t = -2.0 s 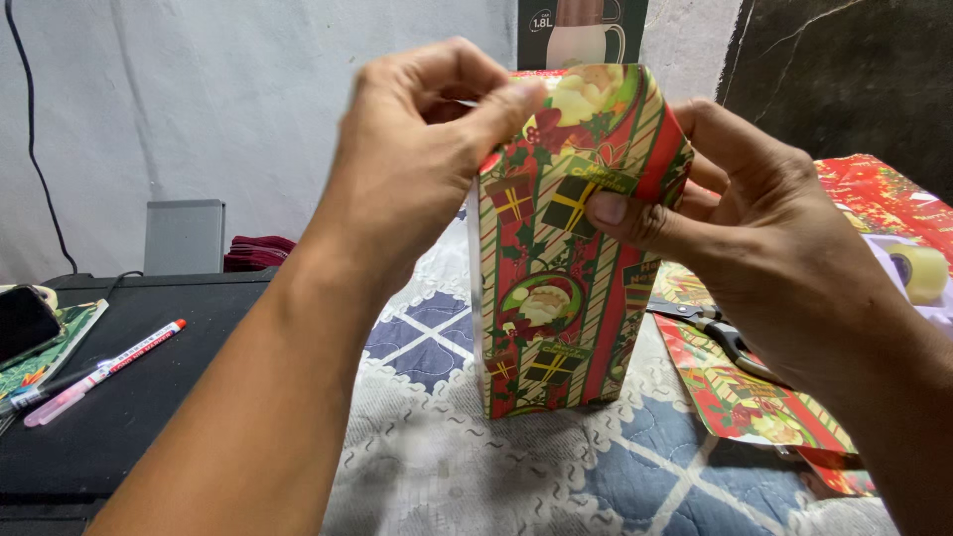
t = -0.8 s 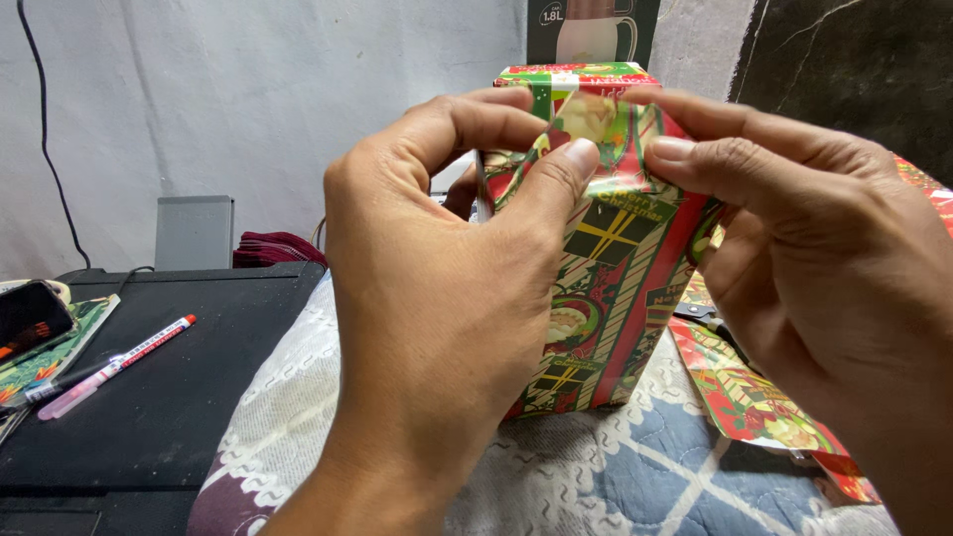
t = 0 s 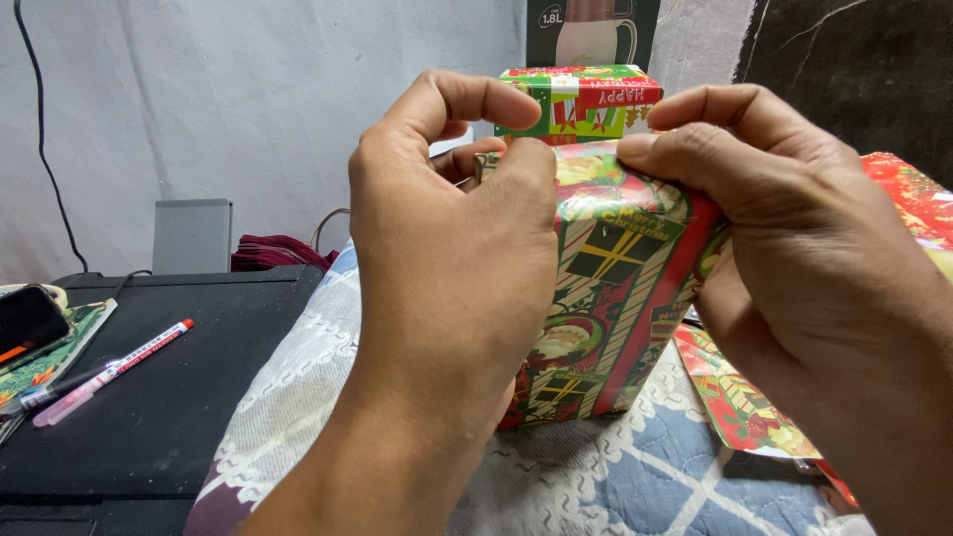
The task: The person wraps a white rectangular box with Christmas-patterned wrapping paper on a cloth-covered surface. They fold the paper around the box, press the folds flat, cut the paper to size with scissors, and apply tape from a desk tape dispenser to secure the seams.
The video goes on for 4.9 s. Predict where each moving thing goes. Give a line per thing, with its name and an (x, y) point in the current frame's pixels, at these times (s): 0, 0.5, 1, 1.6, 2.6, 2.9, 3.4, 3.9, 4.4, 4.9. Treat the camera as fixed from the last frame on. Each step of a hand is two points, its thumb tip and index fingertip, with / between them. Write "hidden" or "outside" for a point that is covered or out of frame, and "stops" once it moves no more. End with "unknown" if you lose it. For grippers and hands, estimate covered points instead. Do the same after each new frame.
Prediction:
box wrapped in striped Santa paper: (593, 283) (605, 281) (605, 279) (669, 234) (690, 234) (701, 230) (720, 227) (732, 224) (729, 225) (722, 225)
left hand: (539, 139)/(538, 119) (554, 139)/(527, 134) (546, 142)/(513, 129) (632, 190)/(624, 143) (761, 262)/(698, 150) (771, 254)/(714, 151) (802, 241)/(730, 153) (810, 241)/(749, 149) (797, 242)/(745, 153) (786, 247)/(735, 155)
right hand: (655, 132)/(656, 119) (652, 116)/(657, 98) (674, 137)/(671, 110) (664, 127)/(672, 114) outside outside outside outside outside outside

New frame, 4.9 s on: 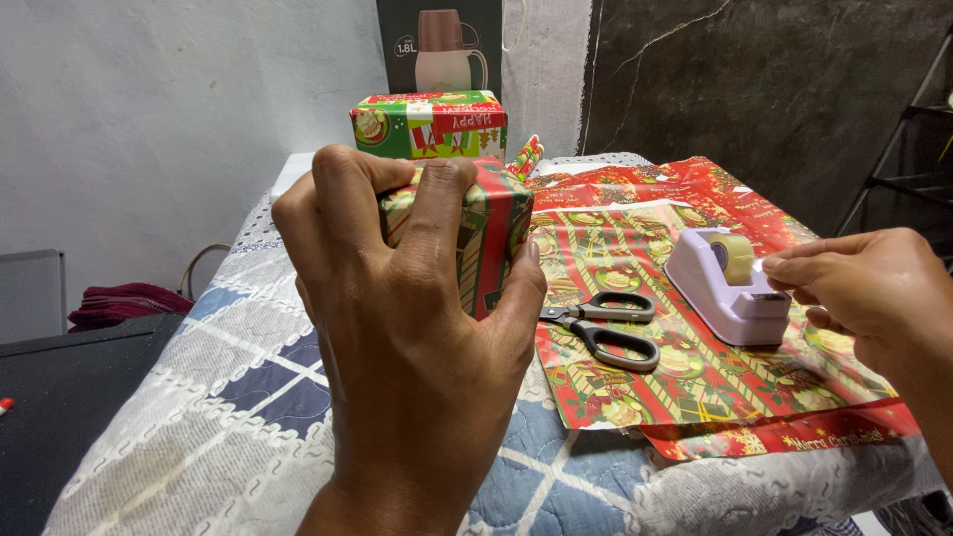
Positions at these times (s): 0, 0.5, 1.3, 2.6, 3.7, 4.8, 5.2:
box wrapped in striped Santa paper: (479, 246) (466, 243) (464, 241) (465, 263) (450, 259) (379, 270) (377, 263)
piece of clear tape: hidden hidden (789, 303) (800, 309) (605, 195) (427, 172) (408, 181)
left hand: (536, 258)/(472, 188) (523, 259)/(459, 195) (525, 256)/(461, 186) (529, 272)/(462, 200) (500, 279)/(433, 188) (453, 326)/(416, 221) (453, 312)/(412, 215)
right hand: (776, 266)/(784, 263) (796, 285)/(814, 272) (777, 308)/(793, 297) (774, 312)/(787, 299) (622, 175)/(615, 166) (413, 142)/(421, 161) (402, 177)/(408, 178)

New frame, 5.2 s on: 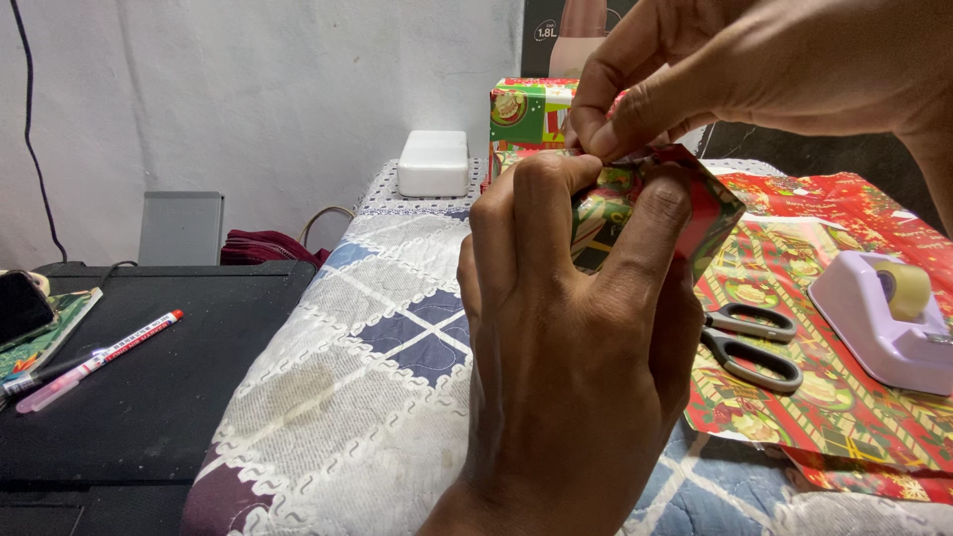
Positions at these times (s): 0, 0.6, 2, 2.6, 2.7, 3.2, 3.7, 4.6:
box wrapped in striped Santa paper: (614, 223) (617, 221) (589, 287) (531, 264) (523, 296) (520, 342) (483, 347) (517, 312)
left hand: (681, 281)/(673, 179) (686, 281)/(669, 164) (549, 152)/(539, 192) (475, 155)/(454, 159) (451, 212)/(436, 225) (441, 269)/(451, 248) (407, 240)/(455, 259) (403, 282)/(434, 255)
right hand: (602, 150)/(600, 153) (601, 120)/(578, 134) (668, 134)/(633, 149) (598, 229)/(594, 200) (581, 259)/(571, 253) (563, 360)/(601, 259) (421, 411)/(463, 259) (597, 369)/(626, 228)

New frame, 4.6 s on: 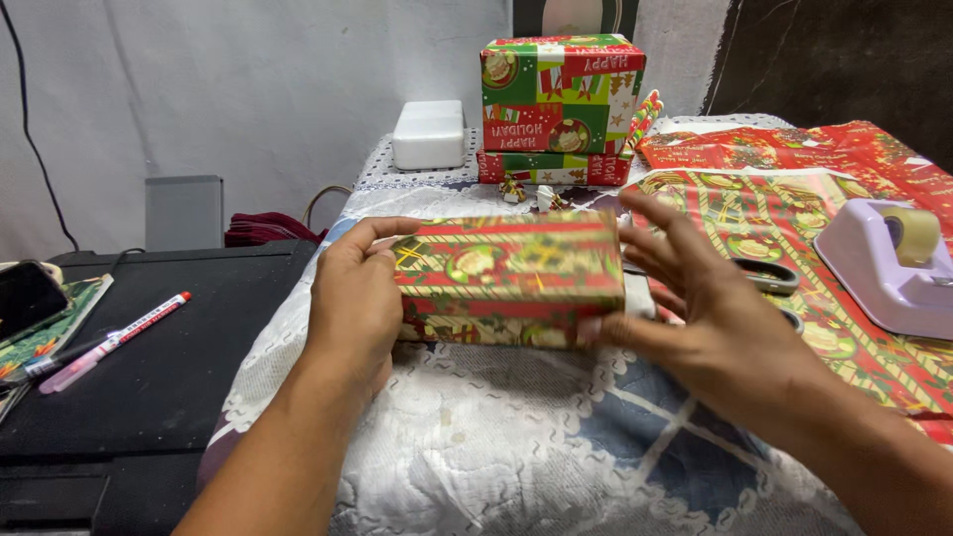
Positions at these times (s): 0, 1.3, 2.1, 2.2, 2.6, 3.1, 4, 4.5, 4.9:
box wrapped in striped Santa paper: (506, 278) (518, 156) (457, 297) (467, 297) (482, 272) (578, 111) (572, 15) stops
left hand: (390, 253)/(421, 225) (560, 162)/(526, 93) (366, 250)/(377, 249) (371, 249)/(398, 251) (365, 238)/(404, 229) (433, 190)/(432, 200) (493, 262)/(472, 259) (481, 253)/(467, 246) (452, 170)/(430, 120)
right hand: (582, 329)/(609, 187) (534, 237)/(553, 60) (412, 396)/(409, 245) (415, 403)/(421, 259) (598, 240)/(613, 201) (677, 75)/(660, 93) (608, 10)/(651, 10) (522, 239)/(532, 189) (499, 273)/(503, 239)

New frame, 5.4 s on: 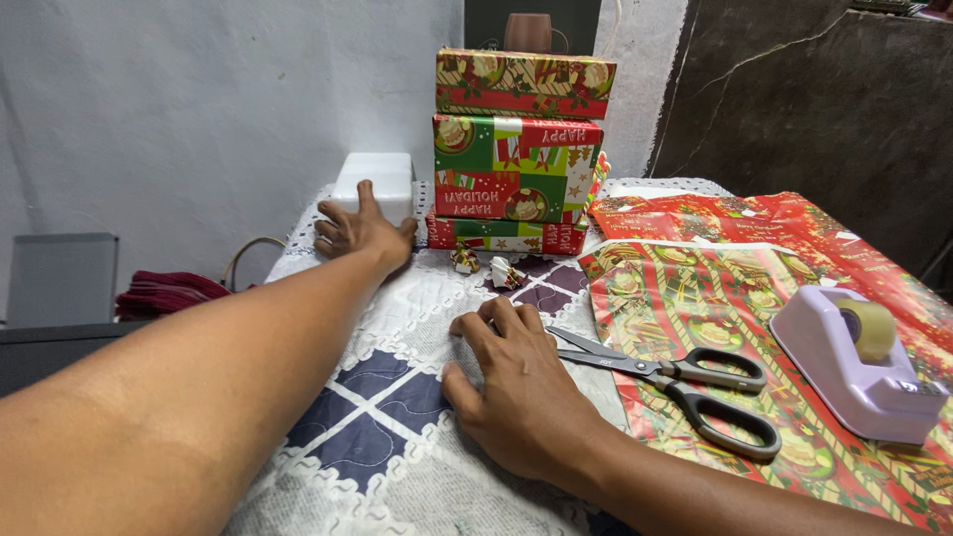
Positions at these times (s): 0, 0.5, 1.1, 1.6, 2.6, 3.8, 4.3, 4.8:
white foam box: (374, 185) (377, 183) (326, 282) (442, 401) (520, 454) (503, 356) (473, 398) (457, 406)
black-handled scissors: (667, 375) (667, 375) (667, 375) (667, 375) (521, 306) hidden hidden hidden
left hand: (417, 220)/(368, 177) (418, 218)/(351, 165) (353, 348)/(268, 246) outside/(348, 391) outside/(412, 384) (414, 337)/(389, 299) (384, 347)/(320, 309) (346, 369)/(326, 302)
right hand: (450, 373)/(461, 334) (447, 369)/(458, 334) (449, 378)/(461, 340) (540, 327)/(542, 316) (518, 288)/(513, 268) (610, 333)/(614, 271) (593, 309)/(572, 288) (527, 314)/(514, 282)

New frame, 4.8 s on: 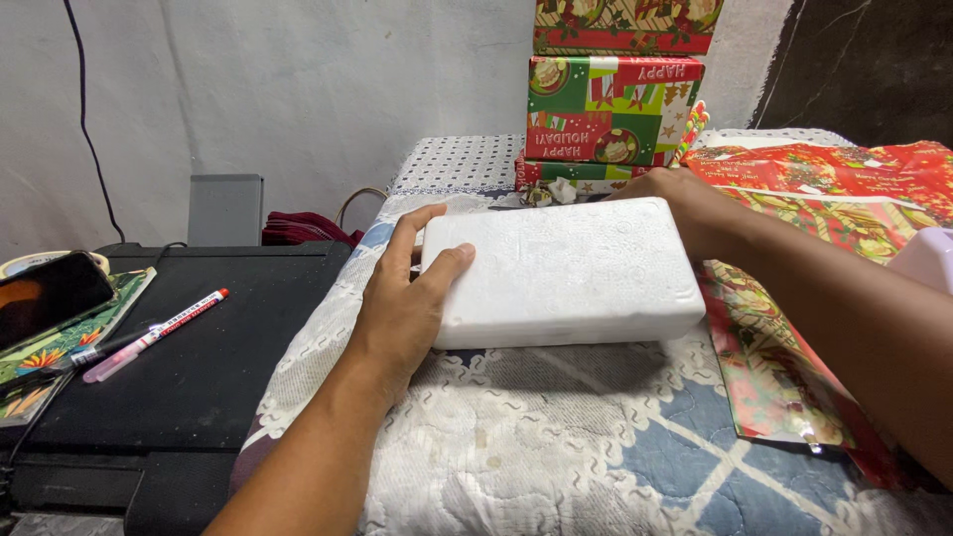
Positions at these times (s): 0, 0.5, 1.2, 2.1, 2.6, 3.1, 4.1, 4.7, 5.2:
white foam box: (561, 274) (612, 283) (612, 283) (528, 233) (498, 222) stops
lavender tape dispenser: (928, 259) outside outside outside stops
striped Santa wrapping paper sheet: (797, 335) (797, 335) outside (859, 295) (801, 386) (762, 365) (765, 375) (794, 410) (802, 414)
left hand: (466, 252)/(445, 207) (604, 229)/(576, 169) (806, 410)/(849, 399) (505, 276)/(558, 226) (608, 313)/(632, 279) (699, 433)/(606, 313) (671, 360)/(649, 287) (718, 432)/(658, 328) (727, 434)/(659, 318)
right hand: (614, 241)/(602, 214) (897, 298)/outside outside (768, 364)/(754, 356) (638, 356)/(613, 374) (697, 389)/(651, 315) (656, 292)/(615, 249) (661, 301)/(628, 244) (694, 311)/(663, 253)

